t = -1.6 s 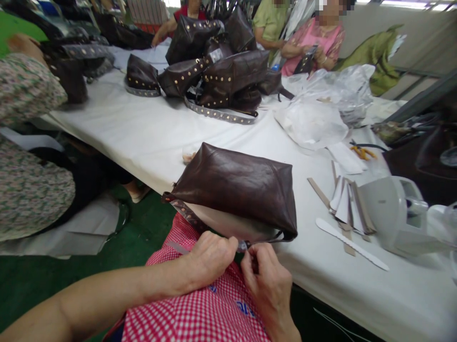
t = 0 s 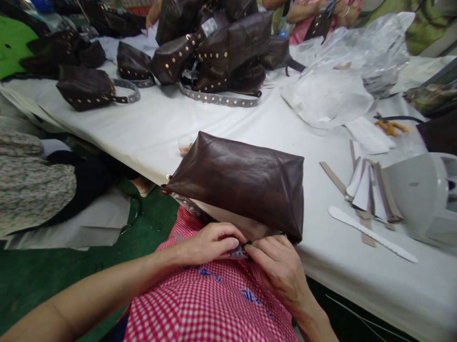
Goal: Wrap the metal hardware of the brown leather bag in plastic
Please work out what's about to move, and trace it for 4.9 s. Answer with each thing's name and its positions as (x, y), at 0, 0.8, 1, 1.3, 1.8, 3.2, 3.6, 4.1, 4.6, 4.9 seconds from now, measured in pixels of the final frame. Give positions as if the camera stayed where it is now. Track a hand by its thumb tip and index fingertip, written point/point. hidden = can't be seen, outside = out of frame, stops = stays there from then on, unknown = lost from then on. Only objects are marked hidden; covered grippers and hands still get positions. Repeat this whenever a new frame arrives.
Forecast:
brown leather bag with studded strap: (241, 184) (243, 183) (242, 182) (240, 182) (240, 176) (244, 177) stops
short clear plastic sleeve: (238, 252) (238, 258) (239, 253) (242, 253) (240, 254) (235, 259) (236, 260) (234, 255) (243, 263) (242, 264)
left hand: (240, 245)/(247, 246) (242, 251)/(244, 259) (242, 246)/(244, 252) (244, 248)/(238, 254) (247, 260)/(243, 269) (268, 255)/(256, 255) (259, 243)/(259, 251) (257, 239)/(255, 242) (267, 244)/(257, 248) (264, 244)/(256, 244)
right hand: (253, 253)/(245, 253) (254, 254)/(247, 262) (252, 250)/(247, 258) (250, 246)/(247, 250) (265, 243)/(270, 251) (283, 254)/(271, 240) (284, 242)/(270, 238) stops

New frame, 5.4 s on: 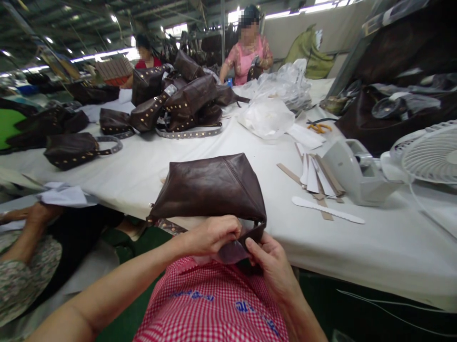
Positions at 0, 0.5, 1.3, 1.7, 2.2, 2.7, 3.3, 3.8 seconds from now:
short clear plastic sleeve: (228, 252) (237, 253) (224, 266) (229, 268) (240, 252) (246, 241) (246, 256) (243, 248)
left hand: (239, 239)/(235, 245) (243, 238)/(245, 236) (239, 238)/(240, 250) (239, 246)/(238, 250) (242, 237)/(243, 243) (243, 231)/(244, 233) (251, 216)/(254, 220) (260, 225)/(259, 211)
right hand: (245, 238)/(243, 236) (246, 241)/(240, 233) (250, 234)/(243, 228) (251, 235)/(243, 231) (250, 236)/(242, 231) (265, 233)/(261, 216) (264, 222)/(262, 228) (262, 215)/(266, 215)

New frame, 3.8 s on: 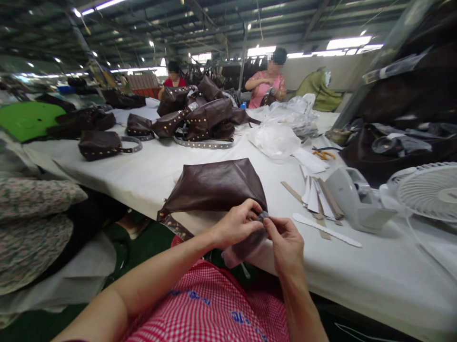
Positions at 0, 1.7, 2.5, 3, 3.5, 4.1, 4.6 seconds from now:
brown leather bag with studded strap: (214, 186) (222, 195) (220, 188) (225, 181) (229, 177) (231, 154) (229, 155)
short clear plastic sleeve: (244, 246) (264, 246) (274, 218) (279, 213) (283, 185) stops
long clear plastic strap sleeve: (181, 231) (181, 231) (174, 235) (169, 239) (182, 233) (195, 228) (226, 236)
left hand: (261, 228)/(261, 216) (258, 266)/(254, 266) (186, 253)/(195, 238) (169, 215)/(179, 214) unknown
right hand: (264, 220)/(267, 222) (259, 244)/(263, 236) (262, 200)/(266, 201) (268, 199)/(272, 198) (230, 198)/(218, 180) (197, 213)/(205, 193) (207, 199)/(211, 204)

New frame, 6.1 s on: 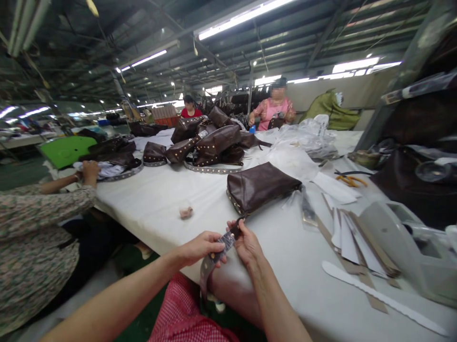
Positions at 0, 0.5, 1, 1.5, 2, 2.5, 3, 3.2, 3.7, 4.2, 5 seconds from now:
brown leather bag with studded strap: (260, 187) (257, 190) (238, 185) (242, 186) (239, 189) (235, 184) (229, 187) (234, 186) (242, 182) stops
long clear plastic strap sleeve: (208, 265) (190, 254) (148, 206) (178, 183) (205, 188) (199, 188) (191, 140) (192, 128) (213, 138) (216, 130) (224, 134)
left hand: (228, 248)/(225, 250) (222, 224)/(213, 229) (216, 166)/(208, 161) (264, 120)/(247, 121) (199, 170)/(205, 160) (183, 209)/(188, 206) (215, 113)/(225, 109) (223, 97)/(230, 94) (250, 121)/(254, 140) (238, 133)/(240, 137) (233, 131)/(240, 150)
right hand: (237, 217)/(237, 222) (236, 224)/(236, 232) (230, 180)/(229, 179) (250, 151)/(249, 141) (255, 133)/(257, 139) (249, 133)/(253, 142) (235, 151)/(239, 161) (244, 146)/(250, 163) (253, 139)/(250, 141) (249, 141)/(247, 139) (250, 148)/(247, 145)

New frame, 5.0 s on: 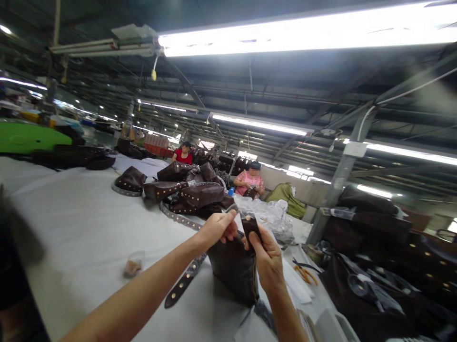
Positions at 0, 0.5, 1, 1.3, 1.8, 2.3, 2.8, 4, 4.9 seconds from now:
brown leather bag with studded strap: (234, 266) (231, 268) (235, 270) (233, 266) (228, 261) (228, 262) (229, 265) (228, 259) (231, 260)
long clear plastic strap sleeve: (228, 209) (199, 187) (205, 220) (210, 195) (201, 174) (209, 177) (201, 189) (210, 177) (227, 180)
left hand: (237, 211)/(237, 228) (245, 179)/(247, 183) (264, 221)/(265, 228) (218, 183)/(231, 189) (241, 169)/(244, 166) (242, 170)/(243, 175) (250, 181)/(247, 182) (251, 197)/(247, 202) (265, 194)/(256, 204)
right hand: (249, 233)/(244, 227) (245, 226)/(241, 233) (249, 228)/(246, 218) (249, 227)/(244, 236) (244, 226)/(241, 236) (239, 225)/(234, 230) (244, 223)/(239, 233) (247, 222)/(247, 215) (257, 210)/(257, 218)

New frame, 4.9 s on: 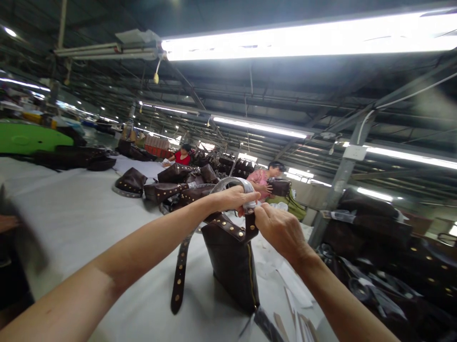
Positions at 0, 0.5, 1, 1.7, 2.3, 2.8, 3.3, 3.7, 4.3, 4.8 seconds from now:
brown leather bag with studded strap: (232, 262) (231, 261) (231, 261) (230, 269) (231, 267) (228, 262) (225, 266) stops
long clear plastic strap sleeve: (228, 182) (229, 183) (230, 183) (180, 214) (192, 199) (212, 188) (222, 192) (230, 196) (233, 193) (236, 192)
left hand: (267, 196)/(257, 206) (268, 194)/(257, 207) (266, 192)/(258, 206) (228, 201)/(233, 212) (233, 199)/(233, 209) (246, 199)/(244, 210) (249, 198)/(248, 209) (253, 205)/(255, 214) unknown
right hand: (258, 212)/(258, 220) (261, 214)/(259, 222) (263, 216)/(258, 218) (238, 232)/(230, 226) (238, 227)/(236, 219) (247, 224)/(238, 222) (251, 221)/(247, 227) (254, 231)/(251, 238) (259, 222)/(256, 225) (255, 220)/(255, 228)

